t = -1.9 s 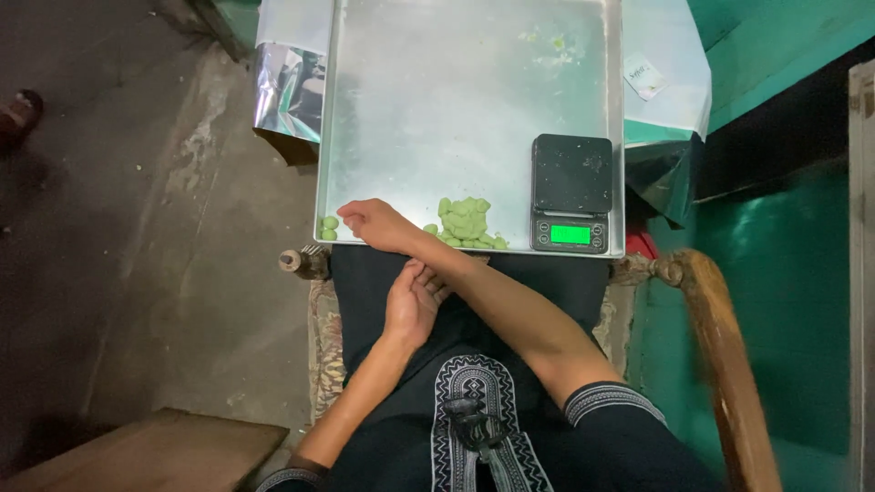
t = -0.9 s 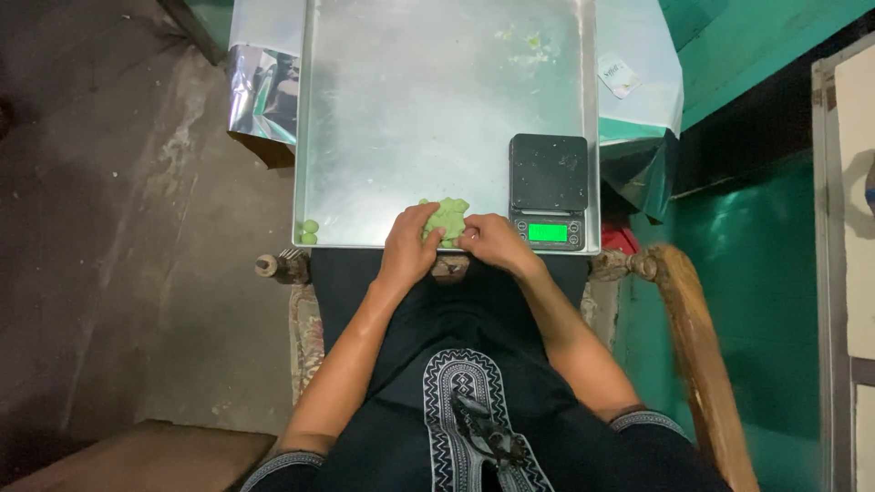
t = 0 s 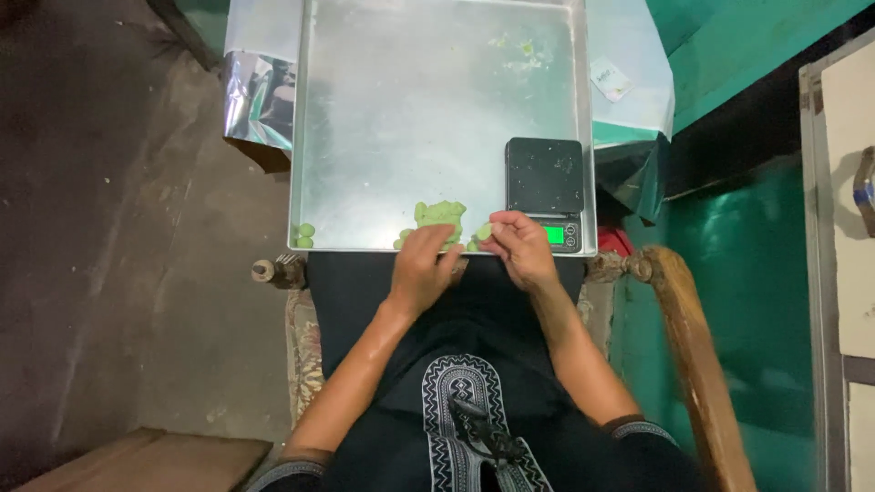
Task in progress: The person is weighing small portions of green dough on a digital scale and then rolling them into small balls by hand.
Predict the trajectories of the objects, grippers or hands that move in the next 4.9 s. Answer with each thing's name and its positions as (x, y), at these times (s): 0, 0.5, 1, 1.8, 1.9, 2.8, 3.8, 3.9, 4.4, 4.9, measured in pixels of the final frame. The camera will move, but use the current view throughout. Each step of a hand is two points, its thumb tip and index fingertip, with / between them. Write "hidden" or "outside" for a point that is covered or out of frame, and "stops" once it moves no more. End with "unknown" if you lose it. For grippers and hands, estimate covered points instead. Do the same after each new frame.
small piece of green dough: (483, 232) (467, 252) (469, 265) (467, 265) (473, 252) (562, 195) (499, 225) (474, 243) (455, 253) (460, 261)
left hand: (463, 246)/(455, 227) (472, 254)/(471, 242) (466, 269)/(460, 254) (464, 255)/(470, 254) (467, 246)/(474, 244) (447, 251)/(453, 241) (460, 249)/(464, 239) (464, 248)/(470, 241) (452, 257)/(454, 248) (458, 257)/(463, 250)
right hand: (493, 227)/(493, 219) (471, 258)/(469, 238) (475, 267)/(470, 251) (459, 267)/(463, 254) (471, 254)/(471, 247) (586, 206)/(593, 193) (502, 230)/(501, 222) (475, 243)/(475, 237) (457, 264)/(455, 254) (457, 270)/(464, 253)

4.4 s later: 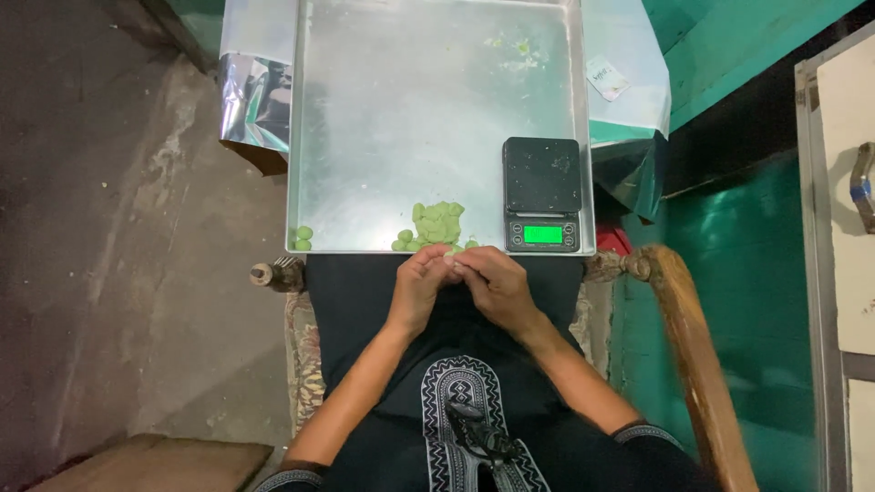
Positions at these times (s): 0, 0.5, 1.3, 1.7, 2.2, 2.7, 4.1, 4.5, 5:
small piece of green dough: (451, 256) (456, 264) (455, 274) (453, 277) hidden hidden hidden (452, 279) (452, 277)
left hand: (448, 259)/(450, 250) (455, 259)/(459, 253) (458, 272)/(470, 261) (448, 262)/(463, 266) (456, 271)/(473, 271) (451, 265)/(471, 283) (461, 277)/(473, 288) (451, 265)/(468, 275) (452, 268)/(462, 272)
right hand: (453, 266)/(451, 257) (453, 273)/(460, 255) (457, 276)/(460, 265) (448, 282)/(451, 268) (448, 284)/(450, 270) (445, 292)/(448, 277) (447, 296)/(450, 283) (443, 283)/(447, 266) (445, 285)/(449, 263)

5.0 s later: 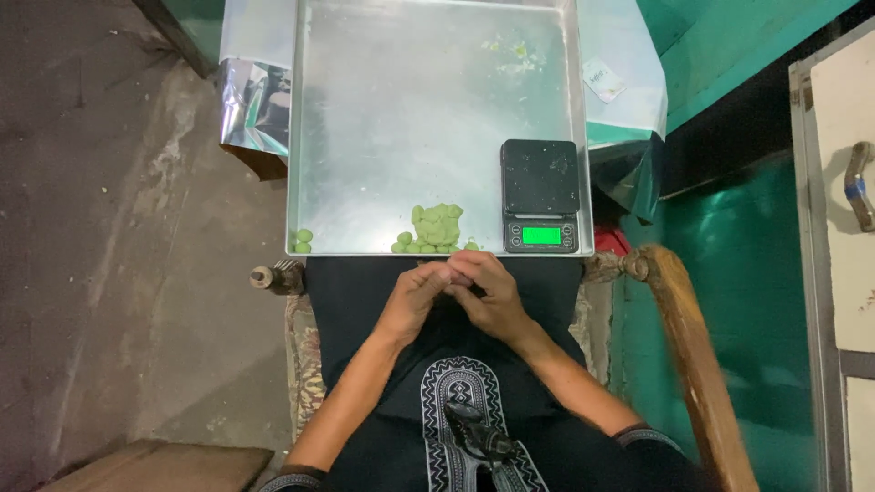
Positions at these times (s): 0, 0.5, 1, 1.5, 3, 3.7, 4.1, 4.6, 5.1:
left hand: (451, 268)/(461, 272) (456, 273)/(463, 265) (453, 273)/(463, 247) (445, 279)/(439, 240) (453, 286)/(452, 253) (455, 283)/(448, 254) (454, 283)/(451, 254) (452, 286)/(449, 258) (459, 288)/(453, 251)
right hand: (444, 285)/(448, 263) (451, 276)/(451, 263) (445, 284)/(440, 263) (441, 283)/(439, 269) (437, 295)/(434, 276) (443, 285)/(444, 274) (444, 291)/(440, 272) stops

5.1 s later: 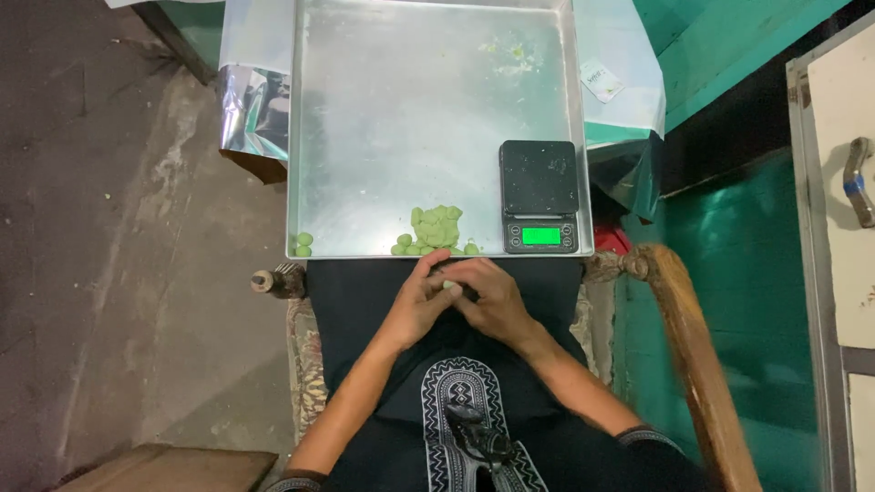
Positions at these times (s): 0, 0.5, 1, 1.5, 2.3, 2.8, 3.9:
left hand: (458, 289)/(451, 253) (453, 284)/(445, 256) (452, 293)/(448, 257) (453, 290)/(445, 257) (456, 293)/(454, 259) (457, 292)/(455, 259) (463, 279)/(455, 217)
right hand: (440, 289)/(435, 275) (447, 289)/(444, 274) (442, 299)/(432, 278) (446, 295)/(436, 279) (443, 297)/(439, 282) (441, 299)/(441, 285) (461, 252)/(457, 202)

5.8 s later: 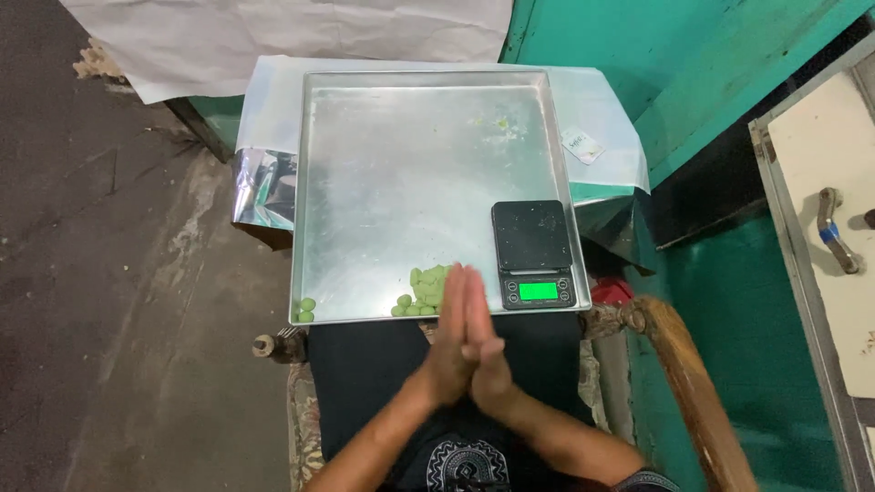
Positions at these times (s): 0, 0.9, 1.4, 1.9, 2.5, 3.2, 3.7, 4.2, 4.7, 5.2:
left hand: (461, 384)/(468, 279) (488, 350)/(476, 284) (476, 390)/(480, 295) (479, 370)/(481, 290) (483, 348)/(474, 285) (473, 358)/(468, 285) (467, 337)/(462, 272) (439, 340)/(451, 297) (445, 361)/(453, 284) (477, 370)/(476, 284)
right hand: (485, 352)/(474, 276) (491, 315)/(481, 267) (501, 313)/(483, 260) (487, 306)/(473, 266) (499, 319)/(485, 268) (494, 311)/(479, 259) (477, 302)/(480, 254) (445, 319)/(459, 255) (469, 306)/(468, 257) (481, 358)/(450, 295)

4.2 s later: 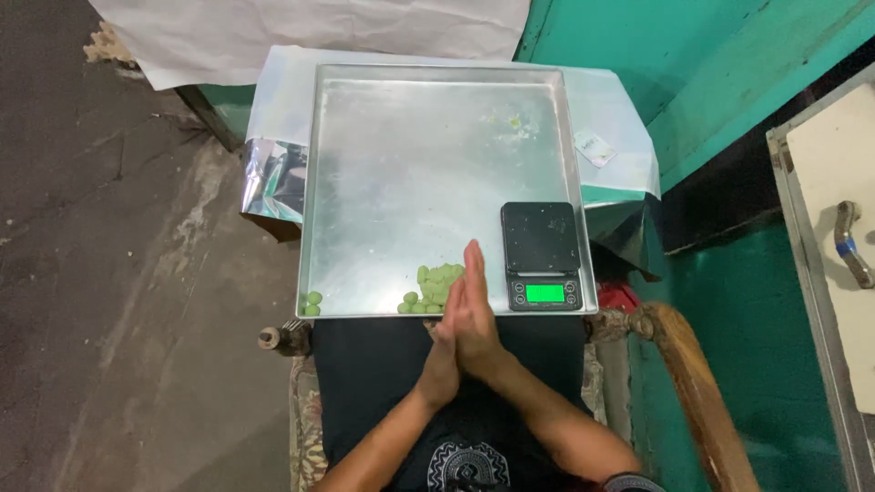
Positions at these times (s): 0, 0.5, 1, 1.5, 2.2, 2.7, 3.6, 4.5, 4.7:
left hand: (443, 340)/(455, 298) (452, 362)/(460, 284) (483, 372)/(483, 285) (482, 365)/(474, 276) (476, 341)/(468, 250) (496, 336)/(494, 273) (455, 322)/(453, 273) (480, 321)/(478, 247) (470, 327)/(469, 247)
right hand: (451, 320)/(467, 255) (476, 307)/(474, 258) (486, 360)/(456, 295) (513, 323)/(489, 285) (486, 302)/(471, 264) (501, 285)/(487, 249) (483, 288)/(484, 250) (454, 326)/(484, 282) (490, 285)/(480, 250)

